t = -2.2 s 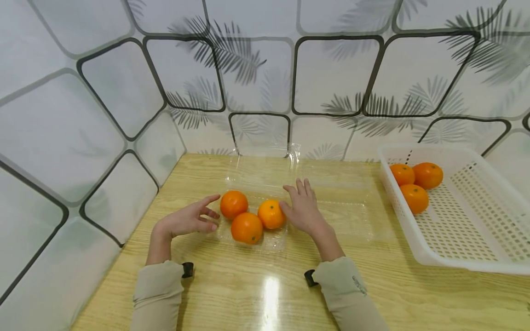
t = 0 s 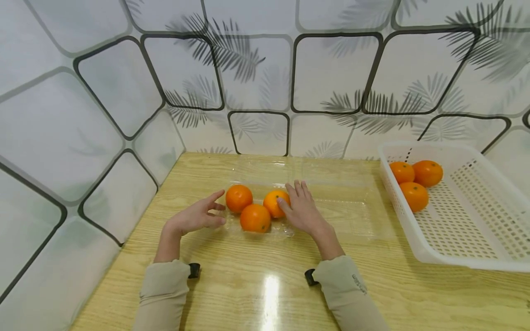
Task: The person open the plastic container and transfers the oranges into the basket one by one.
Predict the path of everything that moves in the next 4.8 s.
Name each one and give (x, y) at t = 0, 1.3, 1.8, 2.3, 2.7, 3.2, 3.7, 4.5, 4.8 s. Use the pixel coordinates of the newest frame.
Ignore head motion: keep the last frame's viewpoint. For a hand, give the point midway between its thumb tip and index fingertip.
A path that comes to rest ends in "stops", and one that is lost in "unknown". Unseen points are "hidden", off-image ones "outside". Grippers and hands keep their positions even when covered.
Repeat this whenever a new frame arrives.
yellowish orange: (277, 204) (276, 203) (277, 204) (277, 204) (277, 203) (276, 200) (274, 195) (286, 183) (300, 177)
right hand: (283, 192) (271, 204) (273, 205) (273, 205) (273, 204) (272, 199) (270, 194) (280, 184) (295, 178)

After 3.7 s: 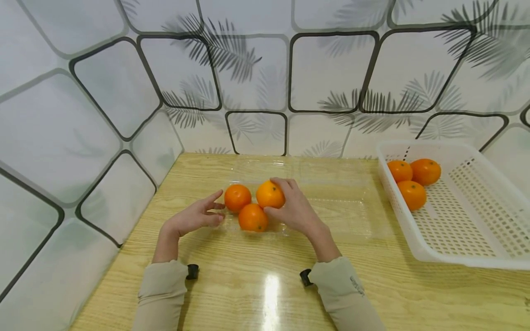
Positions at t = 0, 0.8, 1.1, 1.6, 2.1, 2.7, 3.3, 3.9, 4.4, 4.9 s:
yellowish orange: (270, 195) (281, 184) (295, 177) (318, 170) (343, 168) (362, 169) (395, 176) (417, 185) (427, 200) (427, 210)
right hand: (268, 194) (278, 184) (292, 178) (315, 170) (339, 167) (360, 166) (394, 171) (417, 178) (425, 194) (423, 207)

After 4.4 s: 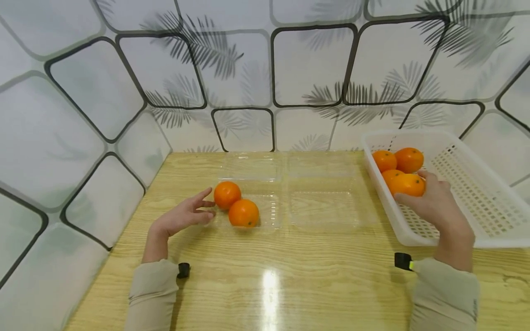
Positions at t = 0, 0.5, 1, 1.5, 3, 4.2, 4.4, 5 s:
yellowish orange: (408, 187) (409, 196) (407, 204) (405, 209) (411, 216) stops
right hand: (408, 182) (407, 194) (405, 203) (405, 209) (409, 201) (392, 184) (383, 183) (373, 179)

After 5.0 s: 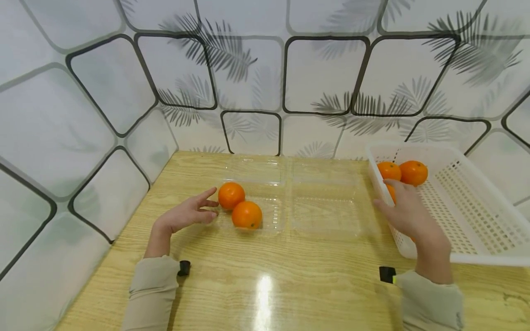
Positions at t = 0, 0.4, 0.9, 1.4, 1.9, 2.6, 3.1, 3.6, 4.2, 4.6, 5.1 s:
right hand: (378, 189) (364, 184) (348, 189) (334, 192) (317, 193) (293, 197) (268, 199) (241, 207) (239, 209) (238, 212) (236, 214)

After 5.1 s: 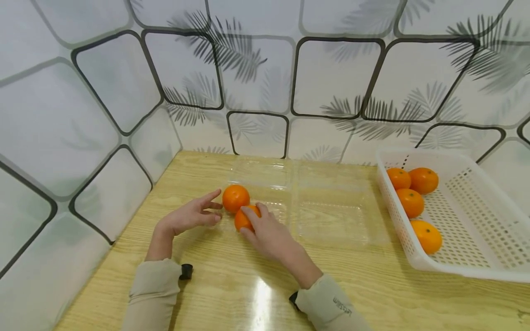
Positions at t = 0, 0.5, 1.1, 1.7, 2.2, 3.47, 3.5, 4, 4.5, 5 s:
large deep-colored orange: (248, 220) (249, 219) (252, 220) (254, 220) (255, 217) (270, 197) (271, 197) (296, 181) (321, 174) (335, 177)
right hand: (240, 218) (243, 217) (246, 215) (245, 218) (244, 218) (268, 188) (270, 186) (299, 177) (327, 167) (342, 167)

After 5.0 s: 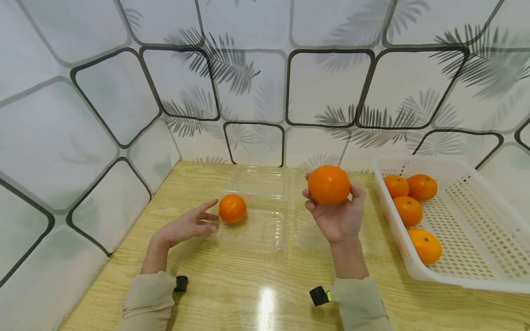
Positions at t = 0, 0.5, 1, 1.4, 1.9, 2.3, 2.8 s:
large deep-colored orange: (329, 186) (341, 187) (357, 174) (387, 155) (426, 150) (421, 154) (428, 183)
right hand: (334, 176) (346, 175) (361, 161) (389, 144) (432, 136) (422, 138) (425, 174)

